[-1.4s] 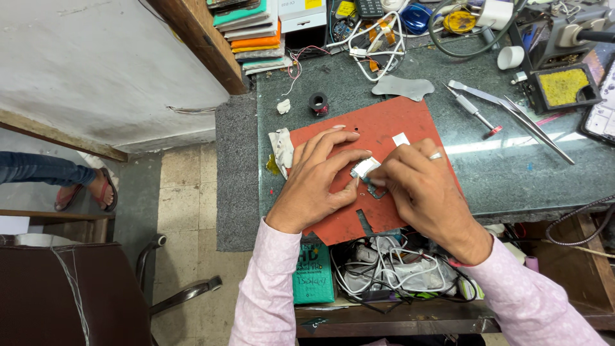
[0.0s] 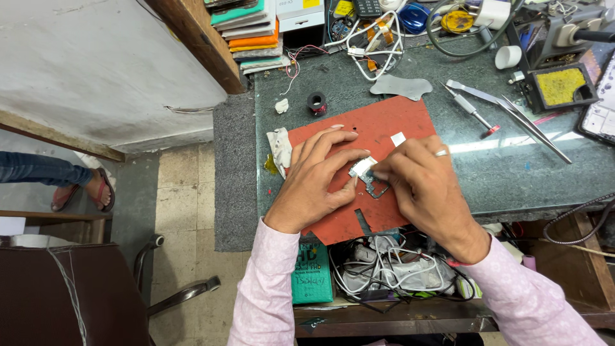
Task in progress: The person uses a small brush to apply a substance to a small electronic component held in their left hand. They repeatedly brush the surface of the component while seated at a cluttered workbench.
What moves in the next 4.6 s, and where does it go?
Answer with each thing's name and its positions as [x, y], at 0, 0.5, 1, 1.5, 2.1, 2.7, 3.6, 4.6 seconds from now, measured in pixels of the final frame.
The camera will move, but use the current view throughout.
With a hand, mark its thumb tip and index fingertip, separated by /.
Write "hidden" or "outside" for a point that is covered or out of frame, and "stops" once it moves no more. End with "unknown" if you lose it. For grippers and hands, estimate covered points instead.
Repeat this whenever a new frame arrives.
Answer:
right hand: [388, 174]/[380, 172] [383, 185]/[374, 183] [382, 184]/[375, 182] [389, 176]/[379, 172] [388, 174]/[380, 172] [382, 183]/[372, 181] [387, 181]/[376, 180] [387, 179]/[378, 177]

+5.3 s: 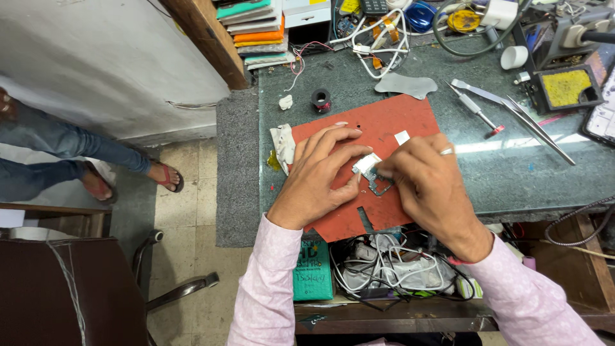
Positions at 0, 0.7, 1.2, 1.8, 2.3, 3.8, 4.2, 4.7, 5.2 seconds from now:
small blue-tipped brush: [380, 172] [375, 177] [375, 176] [384, 169] [381, 170] [388, 176] [392, 170] [386, 163] [385, 161]
right hand: [396, 173]/[383, 170] [389, 179]/[379, 175] [391, 178]/[381, 174] [400, 168]/[387, 163] [396, 170]/[384, 166] [400, 174]/[386, 163] [408, 172]/[398, 163] [412, 166]/[390, 157] [411, 166]/[388, 155]

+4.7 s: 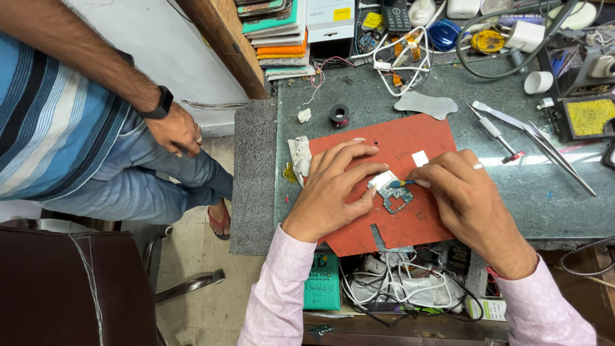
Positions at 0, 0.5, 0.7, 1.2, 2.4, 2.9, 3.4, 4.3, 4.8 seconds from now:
small blue-tipped brush: [408, 183] [408, 180] [407, 178] [406, 187] [404, 189] [408, 195] [397, 200] [402, 188] [398, 190]
right hand: [435, 188]/[414, 177] [434, 188]/[412, 175] [436, 191]/[405, 173] [444, 203]/[409, 186] [439, 194]/[410, 188] [443, 194]/[408, 192] [431, 203]/[400, 203] [437, 193]/[405, 189] [433, 196]/[401, 190]

